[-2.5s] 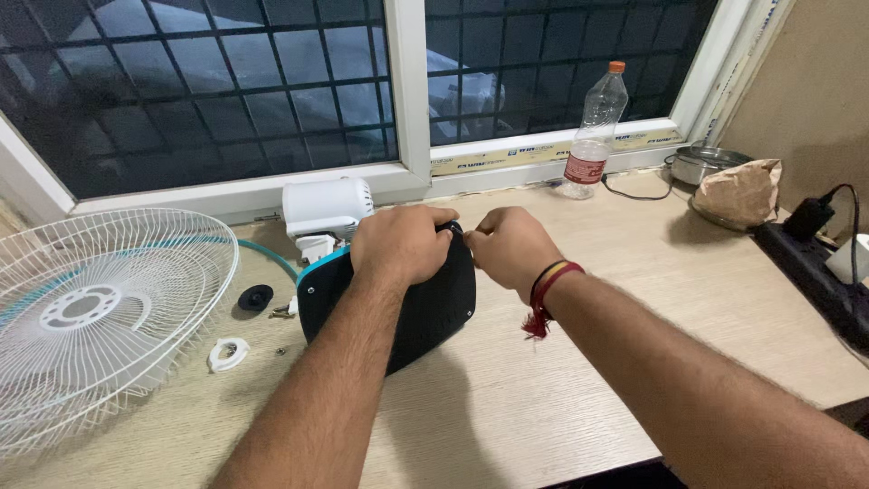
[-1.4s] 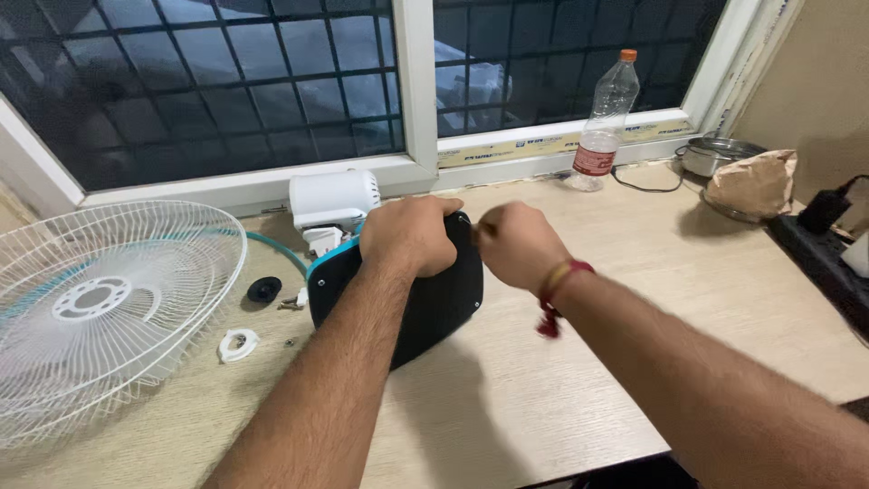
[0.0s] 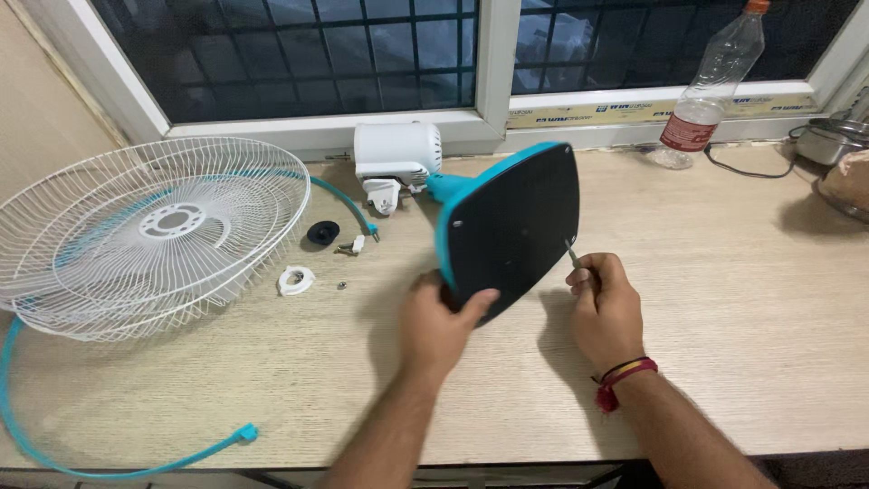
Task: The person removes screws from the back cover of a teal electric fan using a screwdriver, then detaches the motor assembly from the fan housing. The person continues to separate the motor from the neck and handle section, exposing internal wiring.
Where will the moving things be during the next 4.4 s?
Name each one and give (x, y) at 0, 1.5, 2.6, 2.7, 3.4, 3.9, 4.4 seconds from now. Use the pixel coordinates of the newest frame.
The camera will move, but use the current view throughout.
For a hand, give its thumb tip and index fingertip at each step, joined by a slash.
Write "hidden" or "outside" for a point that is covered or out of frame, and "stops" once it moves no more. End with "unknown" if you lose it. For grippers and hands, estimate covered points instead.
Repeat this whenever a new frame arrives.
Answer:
teal fan base with neck: (502, 224) (541, 191) (567, 166) (579, 162) (638, 162) stops
white fan motor: (396, 152) (396, 152) (409, 149) (419, 151) (440, 158) (464, 172) (453, 176)
green screwdriver: (578, 266) (388, 248) (379, 240) stops
left hand: (496, 295)/(463, 288) (392, 269)/(388, 255) (388, 182)/(376, 161) (402, 188)/(387, 170) (447, 193)/(412, 136) (465, 223)/(430, 158) (405, 254)/(385, 211)
right hand: (582, 276)/(574, 270) (477, 283)/(479, 273) (570, 230)/(581, 230) (584, 230)/(596, 223) (648, 260)/(679, 264) (568, 250)/(580, 245) (560, 249)/(571, 245)

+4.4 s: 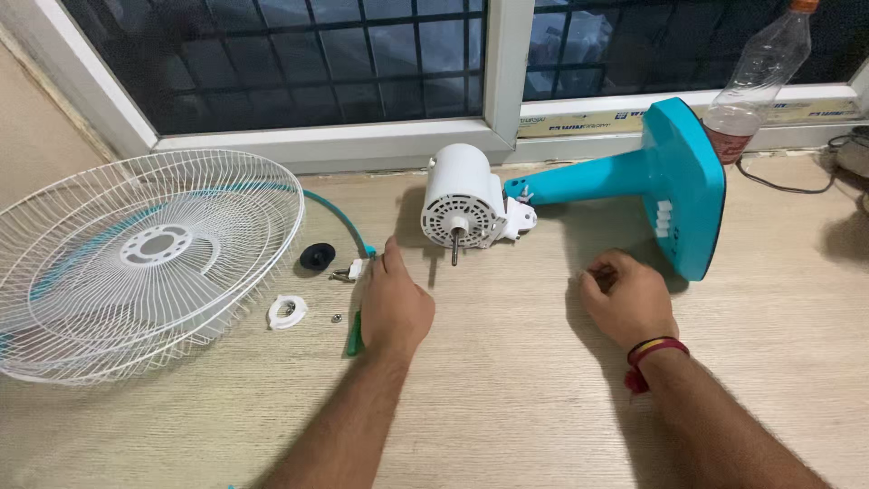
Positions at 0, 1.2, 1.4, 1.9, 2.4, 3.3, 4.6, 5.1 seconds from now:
teal fan base with neck: (665, 182) (690, 190) (707, 194) (731, 222) (727, 219) (690, 189) (685, 182) (682, 180)
white fan motor: (462, 198) (449, 204) (438, 208) (430, 233) (437, 239) stops
left hand: (410, 285)/(388, 238) (449, 252)/(410, 201) (436, 259)/(397, 212) (426, 291)/(388, 242) (433, 285)/(389, 249) (437, 284)/(405, 230) stops
right hand: (581, 278)/(594, 272) (588, 173)/(586, 182) (598, 183)/(594, 194) (611, 210)/(599, 237) (608, 211)/(598, 225) (582, 199)/(572, 195) (582, 193)/(580, 189) (582, 195)/(579, 190)

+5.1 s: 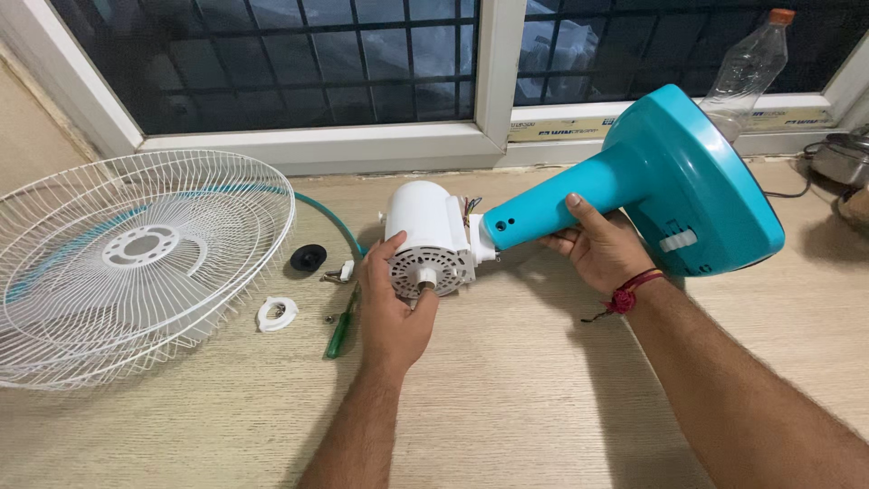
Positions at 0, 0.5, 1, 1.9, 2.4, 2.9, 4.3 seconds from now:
teal fan base with neck: (668, 181) (672, 180) (671, 185) (664, 192) (683, 185) (686, 188) (688, 190)
right hand: (571, 196)/(567, 191) (579, 203)/(574, 194) (575, 202)/(574, 199) (555, 212)/(541, 217) (527, 229)/(518, 231) (530, 230)/(519, 230) (532, 234)/(522, 228)

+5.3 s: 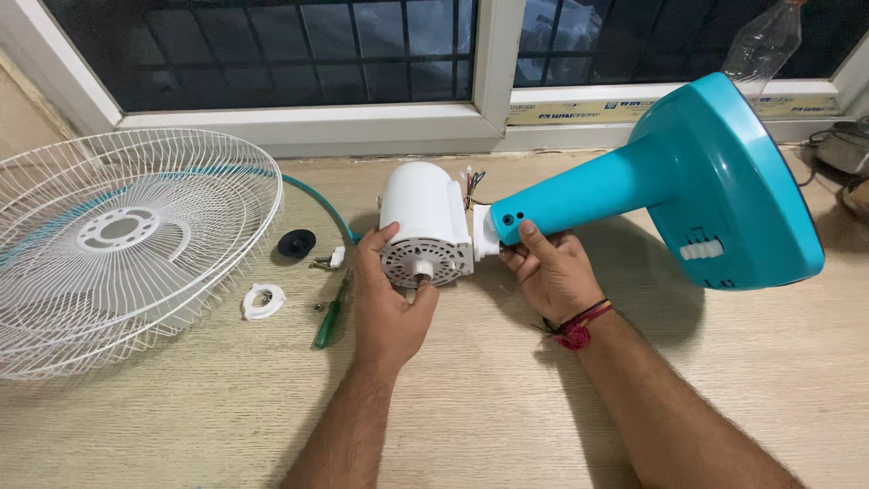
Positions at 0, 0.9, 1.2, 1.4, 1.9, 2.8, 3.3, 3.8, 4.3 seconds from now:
teal fan base with neck: (693, 177) (681, 179) (678, 183) (676, 183) (677, 184) stops
white wing knob bolt: (335, 258) (335, 258) (335, 258) (335, 258) (335, 258) (386, 209) (417, 180) (542, 261) (548, 190)
left hand: (429, 283)/(392, 224) (427, 282)/(393, 223) (428, 280)/(396, 222) (429, 278)/(399, 220) (367, 288)/(346, 260) (327, 267)/(335, 253) (411, 204)/(422, 180) (535, 275)/(531, 262) (493, 235)/(519, 244)
right hand: (527, 224)/(519, 221) (525, 220)/(515, 215) (526, 220)/(515, 220) (525, 219)/(513, 222) (547, 237)/(544, 260) (533, 251)/(527, 267) (537, 259)/(536, 245) (555, 268)/(558, 262) (554, 200)/(559, 183)

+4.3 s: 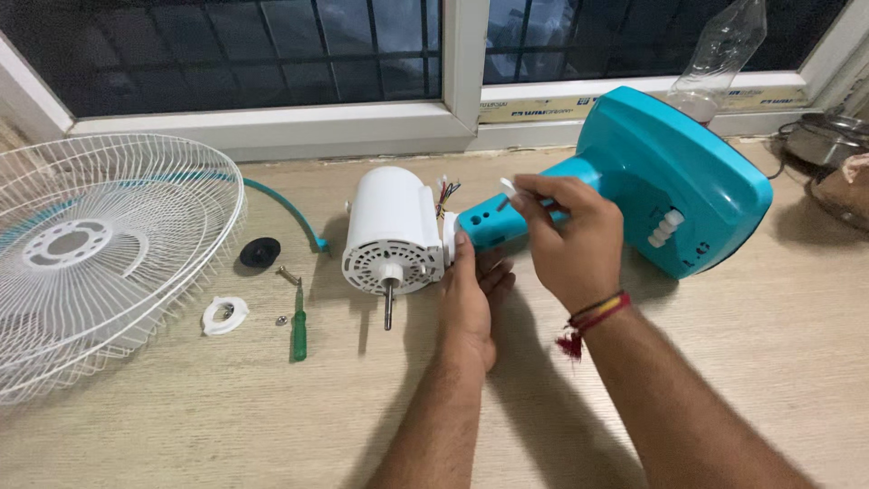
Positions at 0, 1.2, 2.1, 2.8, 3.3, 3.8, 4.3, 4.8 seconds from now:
white wing knob bolt: (511, 190) (479, 201) (484, 201) (479, 203) (475, 208) (476, 205) (469, 210) (480, 208)
left hand: (460, 238)/(488, 245) (486, 260)/(477, 247) (483, 211)/(492, 165) (472, 179)/(465, 189) (474, 208)/(461, 151) (466, 222)/(471, 173) (432, 200)/(453, 178) (434, 196)/(459, 181)
right hand: (519, 200)/(523, 182) (527, 241)/(533, 220) (502, 251)/(530, 218) (488, 265)/(504, 211) (512, 215)/(468, 182) (507, 206)/(492, 183) (490, 230)/(472, 174) (462, 234)/(478, 164)

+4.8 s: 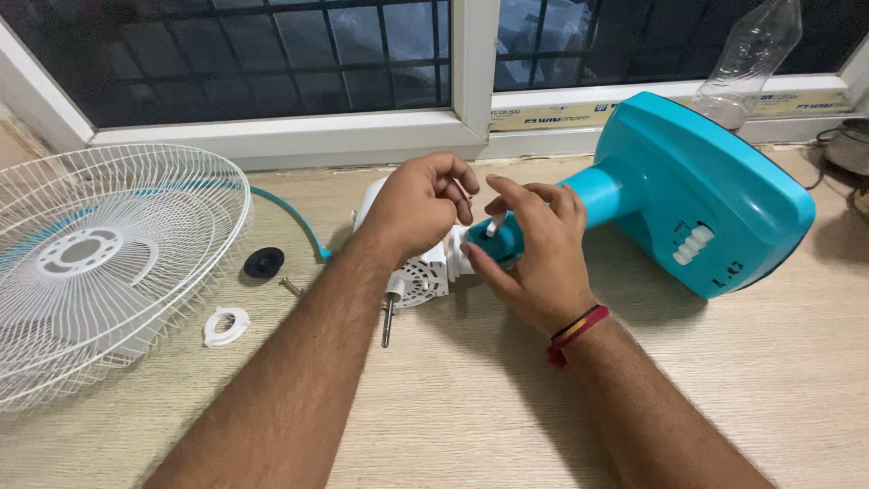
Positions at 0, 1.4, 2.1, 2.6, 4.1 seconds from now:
left hand: (445, 212)/(472, 196) (488, 243)/(492, 201) (474, 227)/(475, 205) (477, 234)/(488, 202) (265, 281)/(266, 274)
right hand: (473, 252)/(491, 179) (516, 237)/(502, 195) (520, 231)/(506, 202) (520, 235)/(503, 197) (473, 300)/(465, 283)

